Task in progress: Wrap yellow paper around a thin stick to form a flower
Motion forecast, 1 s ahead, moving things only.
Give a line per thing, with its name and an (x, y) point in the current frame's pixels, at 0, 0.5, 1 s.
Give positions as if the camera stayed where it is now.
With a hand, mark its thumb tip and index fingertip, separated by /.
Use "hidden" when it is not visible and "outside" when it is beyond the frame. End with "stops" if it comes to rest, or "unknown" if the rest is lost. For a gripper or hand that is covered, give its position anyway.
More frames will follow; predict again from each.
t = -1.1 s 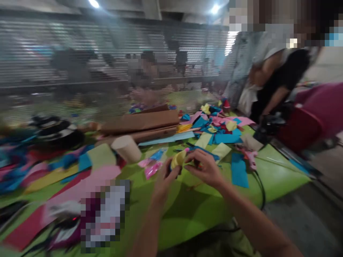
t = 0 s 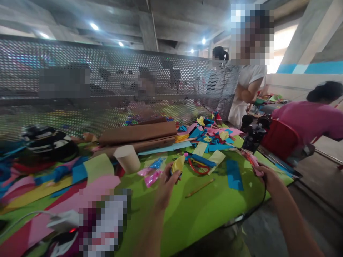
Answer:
yellow paper flower: (178, 164) (178, 164) (191, 161)
left hand: (180, 170)/(179, 167) (179, 170)/(179, 167) (192, 166)/(194, 165)

